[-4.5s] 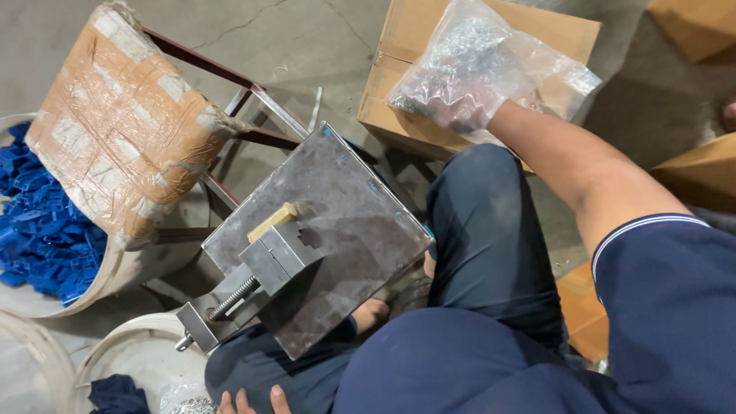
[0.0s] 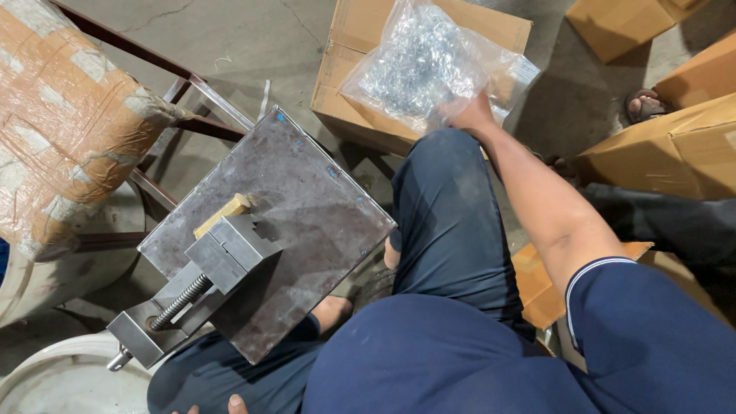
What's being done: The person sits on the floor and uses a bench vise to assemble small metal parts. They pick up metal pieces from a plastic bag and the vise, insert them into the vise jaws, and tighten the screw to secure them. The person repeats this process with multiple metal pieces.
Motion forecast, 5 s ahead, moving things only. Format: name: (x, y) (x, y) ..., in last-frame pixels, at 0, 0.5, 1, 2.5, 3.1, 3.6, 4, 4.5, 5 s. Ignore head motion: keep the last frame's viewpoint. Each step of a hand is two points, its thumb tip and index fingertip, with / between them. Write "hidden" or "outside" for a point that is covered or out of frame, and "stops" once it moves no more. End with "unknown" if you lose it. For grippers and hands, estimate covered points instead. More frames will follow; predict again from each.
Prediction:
handful of small metal pins: (462, 113) (464, 113) (476, 114) (277, 197) stops
small bent metal pin: hidden hidden hidden hidden hidden (315, 220) (298, 270) (280, 286) (224, 230)
right hand: (429, 100)/(442, 74) (459, 67)/(445, 68) (482, 75)/(465, 82) (278, 161)/(270, 159) (306, 187)/(286, 195) (329, 210)/(323, 172) (321, 254)/(311, 217) (302, 278)/(291, 266) (253, 218)/(249, 215)

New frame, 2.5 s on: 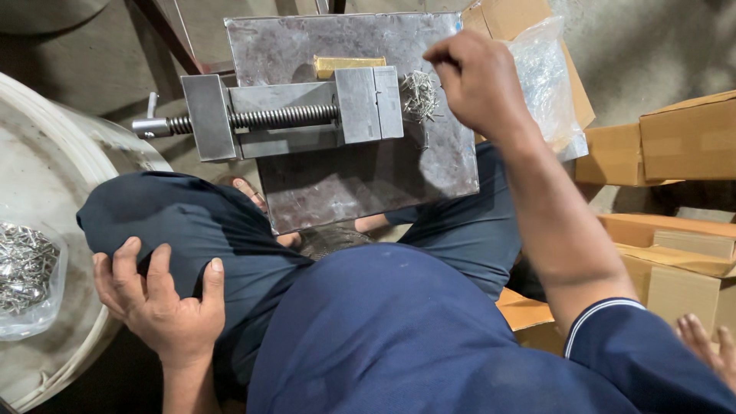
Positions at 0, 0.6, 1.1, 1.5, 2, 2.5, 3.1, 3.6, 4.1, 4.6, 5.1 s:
small bent metal pin: hidden hidden (438, 142) (406, 174) (385, 177) (406, 87) (382, 90) stops
small bent metal pin: hidden hidden hidden hidden hidden (372, 171) (366, 164) (397, 133) (381, 78) (381, 86) (381, 86)
left hand: (216, 260)/(170, 253) (213, 258)/(168, 255) (385, 207)/(370, 178) (415, 184)/(408, 179) (386, 187)/(384, 197) (366, 178)/(374, 190) (357, 171)/(366, 186) (358, 183)/(369, 192) (358, 174)/(367, 173) (350, 180)/(362, 172) (349, 182)/(361, 174)
right hand: (438, 66)/(430, 58) (456, 108)/(437, 102) (446, 143)/(460, 107) (420, 175)/(428, 137) (395, 184)/(396, 167) (415, 98)/(416, 92) (409, 95)/(403, 80) (397, 130)/(401, 126) (390, 80)/(392, 72) (444, 123)/(444, 115) (428, 160)/(425, 150)

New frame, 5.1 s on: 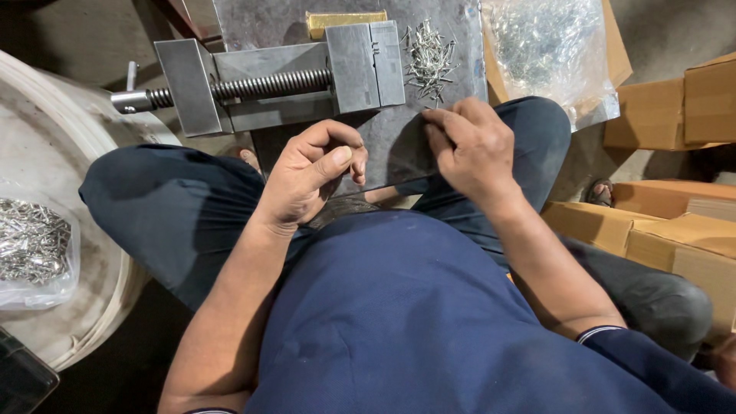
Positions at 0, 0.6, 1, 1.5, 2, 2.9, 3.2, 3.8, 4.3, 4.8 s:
small bent metal pin: hidden (429, 120) (419, 115) (408, 125) (389, 141) (376, 152) (377, 158) (400, 139) (386, 32) (380, 39)
left hand: (345, 153)/(358, 145) (347, 152)/(359, 145) (376, 168)/(380, 158) (401, 135)/(402, 156) (383, 129)/(389, 159) (364, 145)/(369, 168) (368, 150)/(370, 173) (361, 144)/(370, 157) (350, 132)/(361, 145) (350, 131)/(362, 144)
right hand: (432, 128)/(429, 117) (439, 133)/(440, 119) (428, 125)/(434, 119) (407, 142)/(414, 136) (387, 154)/(394, 145) (389, 156)/(382, 140) (385, 162)/(385, 154) (402, 129)/(404, 127) (396, 34)/(403, 29) (391, 42)/(391, 36)

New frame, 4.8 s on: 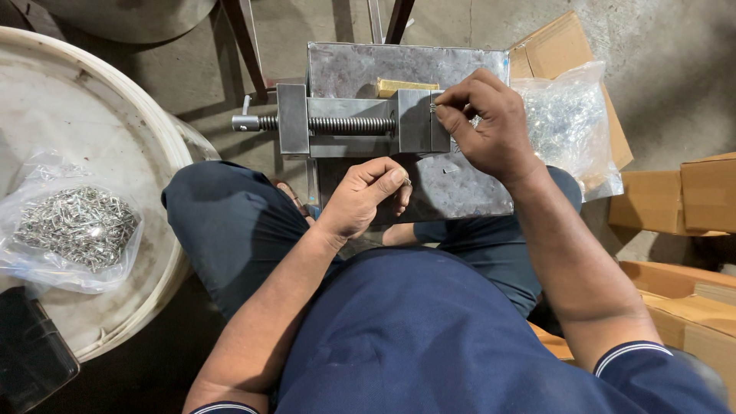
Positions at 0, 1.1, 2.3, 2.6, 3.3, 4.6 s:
small bent metal pin: (446, 171) (446, 171) (446, 171) (441, 170) (427, 184) (436, 102)
left hand: (398, 173)/(406, 184) (408, 186)/(414, 173) (406, 193)/(410, 187) (406, 193)/(410, 185) (422, 192)/(421, 180) (412, 189)/(417, 183)
right hand: (443, 108)/(444, 103) (451, 98)/(452, 93) (456, 179)/(450, 166) (451, 180)/(444, 167) (444, 183)/(438, 185) (441, 109)/(448, 104)

